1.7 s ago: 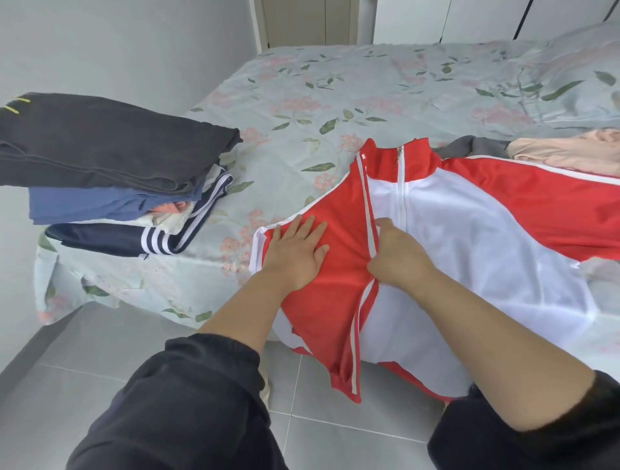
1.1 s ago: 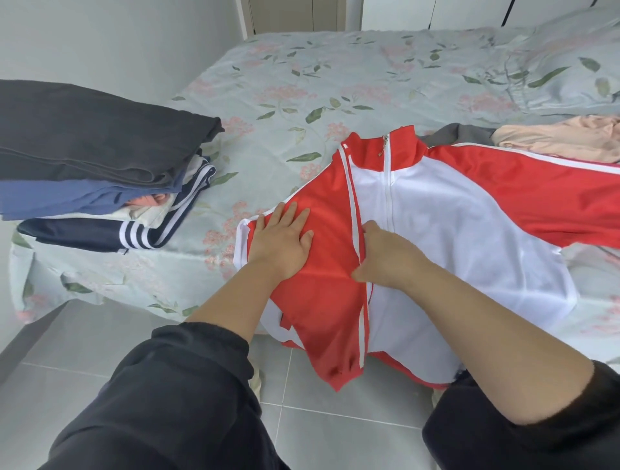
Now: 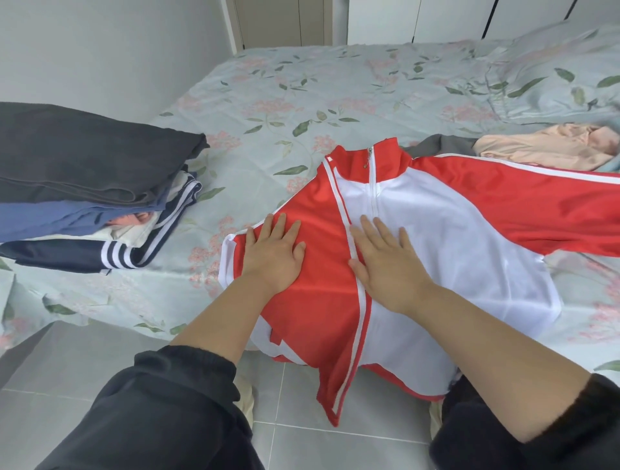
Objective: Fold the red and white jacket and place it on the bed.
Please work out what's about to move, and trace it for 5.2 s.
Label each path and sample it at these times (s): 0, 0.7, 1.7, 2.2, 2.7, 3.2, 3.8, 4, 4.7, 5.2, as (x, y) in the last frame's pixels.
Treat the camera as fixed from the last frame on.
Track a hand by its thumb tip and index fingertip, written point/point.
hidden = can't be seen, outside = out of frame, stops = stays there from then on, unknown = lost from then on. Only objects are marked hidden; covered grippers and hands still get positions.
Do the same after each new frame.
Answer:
red and white jacket: (387, 266) (384, 266) (415, 246) (399, 269) (379, 271) (379, 273) (387, 274) (384, 271) (376, 268) (374, 268)
left hand: (301, 239)/(296, 216) (454, 242)/(446, 213) (555, 263)/(571, 237) (354, 194)/(363, 188) (328, 214)/(335, 200) (351, 229)/(343, 244) (380, 258)/(383, 256) (343, 284)/(336, 290) (393, 246)/(386, 246) (403, 223)/(403, 201)
right hand: (353, 256)/(355, 224) (519, 238)/(521, 221) outside (494, 230)/(457, 222) (414, 284)/(408, 254) (455, 259)/(432, 254) (506, 252)/(507, 240) (521, 250)/(531, 247) (528, 262)/(540, 277) (512, 231)/(521, 237)

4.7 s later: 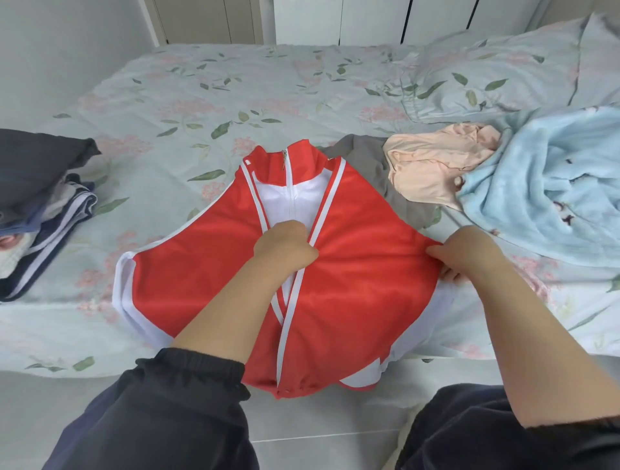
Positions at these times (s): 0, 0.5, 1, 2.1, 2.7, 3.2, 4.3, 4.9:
red and white jacket: (295, 271) (295, 271) (296, 279) (299, 252) (296, 278) (300, 283) stops
left hand: (308, 247)/(301, 248) (316, 224)/(316, 202) (259, 228)/(249, 207) (244, 164)/(246, 155) (228, 187)/(221, 190) (225, 204)/(216, 205) (249, 205)/(250, 187) (245, 212)/(234, 200)
right hand: (429, 252)/(439, 265) (416, 224)/(424, 228) (345, 221)/(359, 199) (339, 162)/(334, 155) (351, 176)/(356, 200) (360, 206)/(359, 219) (332, 203)/(332, 183) (335, 215)/(343, 202)

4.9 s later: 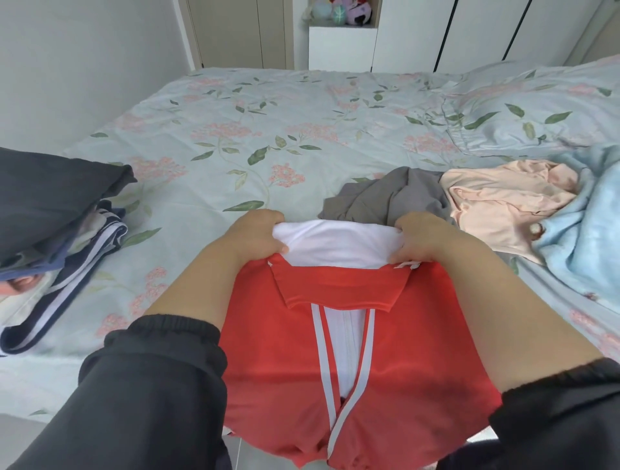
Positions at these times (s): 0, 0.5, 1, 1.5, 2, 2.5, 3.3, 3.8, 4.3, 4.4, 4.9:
red and white jacket: (347, 339) (352, 309) (351, 283) (345, 339) (349, 343) (339, 333) (355, 335) (354, 331) (347, 334) stops
left hand: (285, 251)/(276, 239) (274, 145)/(267, 140) (273, 146)/(278, 138) (253, 252)/(264, 247) (267, 313)/(271, 317) (333, 281)/(330, 247) (209, 230)/(177, 218) (245, 221)/(233, 181) (324, 273)/(317, 239) (323, 271)/(317, 239) (264, 242)/(255, 224)
right hand: (390, 261)/(402, 247) (431, 154)/(436, 144) (406, 154)/(408, 137) (444, 253)/(446, 245) (443, 306)/(427, 312) (476, 249)/(476, 258) (345, 268)/(356, 241) (346, 267)/(355, 241) (409, 254)/(439, 235) (374, 260)/(385, 225) (359, 274)/(366, 243)

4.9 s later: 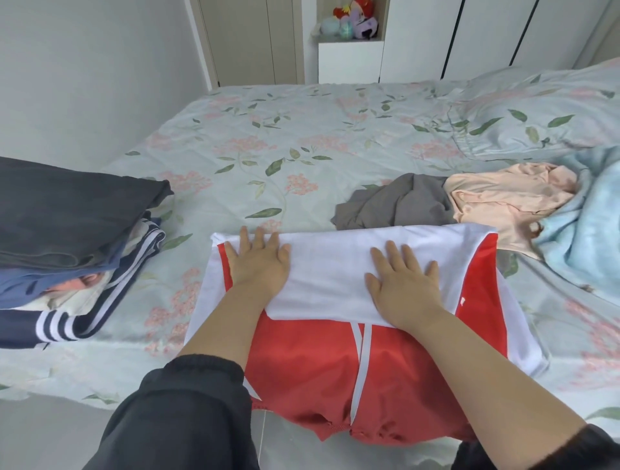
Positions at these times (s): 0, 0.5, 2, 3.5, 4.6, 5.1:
red and white jacket: (360, 325) (359, 326) (362, 328) (355, 243) (355, 246) (358, 240)
left hand: (283, 244)/(275, 228) (348, 284)/(348, 251) (306, 261)/(308, 224) (257, 181)/(267, 169) (298, 317)/(324, 290) (309, 292)/(289, 303)
right hand: (369, 271)/(375, 244) (375, 273)/(375, 244) (397, 265)/(390, 209) (451, 161)/(437, 158) (366, 298)/(344, 273) (418, 310)/(390, 308)

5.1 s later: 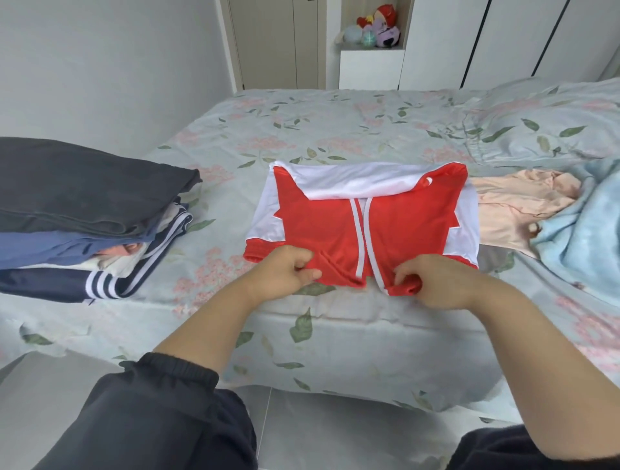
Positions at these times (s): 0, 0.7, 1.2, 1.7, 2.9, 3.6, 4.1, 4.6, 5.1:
red and white jacket: (363, 228) (370, 226) (372, 227) (365, 229) (363, 216) (361, 217) (362, 218) (361, 216) (359, 230)
left hand: (316, 272)/(298, 279) (321, 217)/(314, 230) (299, 240)/(296, 229) (319, 244)/(322, 223) (379, 230)/(379, 234) (374, 258)/(380, 235) (321, 267)/(343, 233) (300, 244)/(324, 227) (306, 271)/(328, 257)
right hand: (414, 293)/(388, 290) (352, 229)/(363, 242) (346, 233)/(357, 203) (344, 245)/(346, 226) (427, 250)/(451, 264) (402, 246)/(403, 225) (393, 274)/(391, 235) (374, 260)/(381, 243) (401, 272)/(379, 263)

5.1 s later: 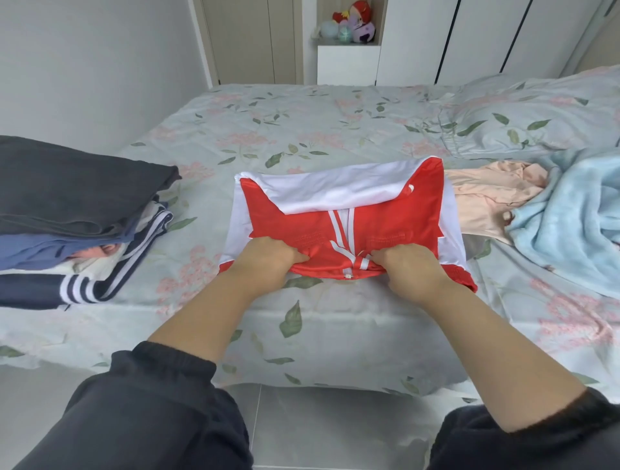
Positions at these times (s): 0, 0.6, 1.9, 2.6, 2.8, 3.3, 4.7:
red and white jacket: (344, 223) (347, 243) (348, 238) (348, 237) (352, 237) (361, 235) (358, 225)
left hand: (294, 265)/(315, 251) (278, 286)/(309, 285) (322, 216)/(318, 202) (239, 231)/(219, 222) (233, 233)/(213, 230) (239, 215)/(245, 220) (336, 206)/(347, 189)
right hand: (387, 262)/(365, 255) (393, 297)/(373, 286) (360, 210)/(357, 191) (419, 208)/(434, 191) (380, 199)/(392, 181) (335, 219)/(343, 209) (401, 227)/(391, 209)

